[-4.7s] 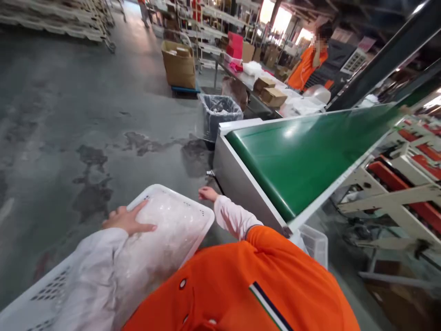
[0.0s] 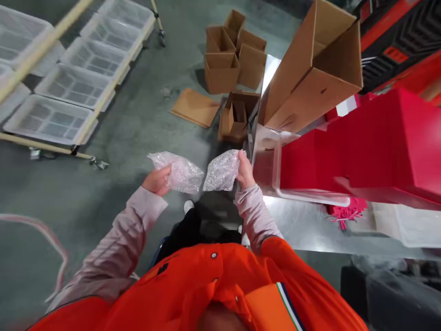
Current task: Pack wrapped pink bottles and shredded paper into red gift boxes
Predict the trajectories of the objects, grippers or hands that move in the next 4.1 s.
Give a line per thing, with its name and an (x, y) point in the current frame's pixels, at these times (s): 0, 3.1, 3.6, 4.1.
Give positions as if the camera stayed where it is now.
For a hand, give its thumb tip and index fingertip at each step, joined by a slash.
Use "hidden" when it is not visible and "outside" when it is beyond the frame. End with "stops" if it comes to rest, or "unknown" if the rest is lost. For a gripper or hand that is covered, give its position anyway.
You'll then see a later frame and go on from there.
white basket of shredded paper: (431, 182) (431, 182) outside outside
bubble wrap pouch: (177, 172) hidden (342, 251) (342, 251)
bubble wrap pouch: (223, 171) outside hidden hidden
right hand: (241, 149)/(236, 158) outside unknown

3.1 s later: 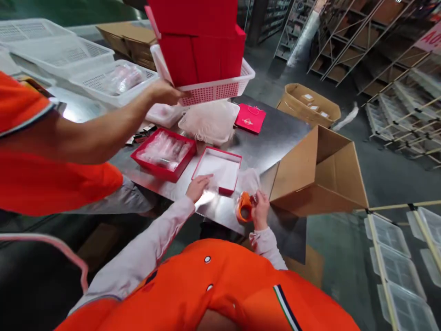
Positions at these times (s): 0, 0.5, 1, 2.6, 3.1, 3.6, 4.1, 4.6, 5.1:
white basket of shredded paper: (209, 122) (208, 117) (208, 113) stops
bubble wrap pouch: (249, 182) hidden hidden (189, 144) (163, 148) (164, 148) (164, 156) (165, 144) (184, 147)

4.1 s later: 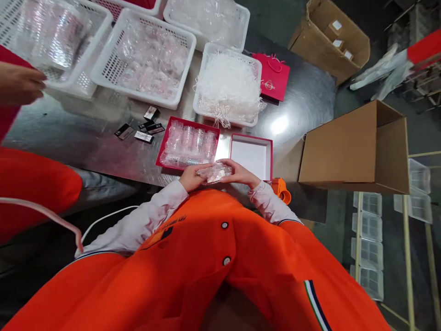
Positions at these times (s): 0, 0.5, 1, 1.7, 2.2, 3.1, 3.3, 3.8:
bubble wrap pouch: (215, 172) (197, 147) (212, 141) (210, 144) stops
red gift box with wrapped bottles: (189, 147) (189, 147) (189, 147) (189, 147) (192, 150) (194, 157) stops
bunch of white shredded paper: hidden hidden hidden hidden hidden hidden (220, 88) (220, 56)
left hand: (212, 174)/(213, 170) (197, 155)/(193, 153) (214, 148)/(208, 140) (202, 149)/(199, 139) (201, 147)/(196, 142) (221, 109)/(224, 83) (216, 90)/(222, 89) (208, 34)/(214, 31)
right hand: (218, 179)/(216, 164) (209, 148)/(211, 151) (214, 162)/(211, 159) (212, 165)/(211, 161) (217, 163)/(216, 160) (227, 110)/(232, 80) (226, 108)/(229, 75) (230, 98)/(234, 83)

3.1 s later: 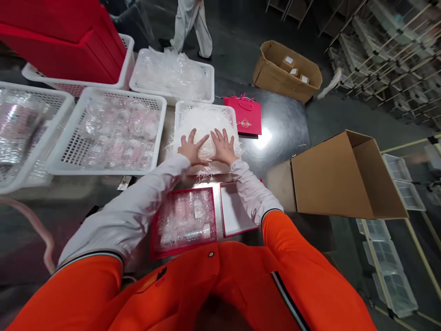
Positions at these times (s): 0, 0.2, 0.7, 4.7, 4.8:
bunch of white shredded paper: hidden (199, 142) (193, 123) hidden (189, 212)
left hand: (204, 161)/(203, 135) (196, 145)/(202, 141) (178, 110)/(183, 104) unknown
right hand: (211, 161)/(210, 132) (209, 157)/(207, 128) (211, 146)/(213, 131) (219, 138)/(221, 129) (216, 157)/(213, 150)

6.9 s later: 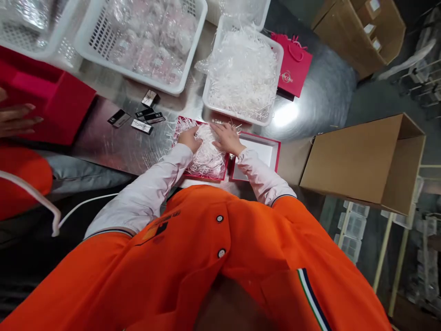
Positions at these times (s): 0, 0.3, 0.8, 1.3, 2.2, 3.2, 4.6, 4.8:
left hand: (200, 140)/(195, 126) (180, 144)/(183, 136) (189, 150)/(193, 128) (189, 154)/(186, 136) (197, 151)/(189, 137) unknown
right hand: (214, 142)/(209, 127) (214, 138)/(208, 130) (212, 136)/(203, 131) (225, 150)/(224, 136) (212, 144)/(214, 133) (222, 164)/(226, 151) (199, 170)/(197, 167) (201, 173)/(194, 168)

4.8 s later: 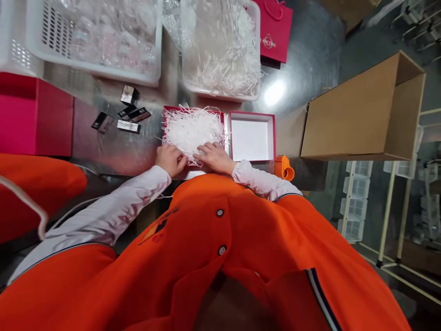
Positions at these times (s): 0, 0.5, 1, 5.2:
red gift box lid: (252, 137) (252, 137) (252, 137) (193, 137)
left hand: (189, 159)/(185, 161) (183, 147)/(186, 146) (201, 128)/(190, 116) (170, 109)/(174, 114)
right hand: (201, 160)/(193, 157) (197, 126)/(200, 115) (202, 133)/(198, 122) (215, 105)/(215, 111)

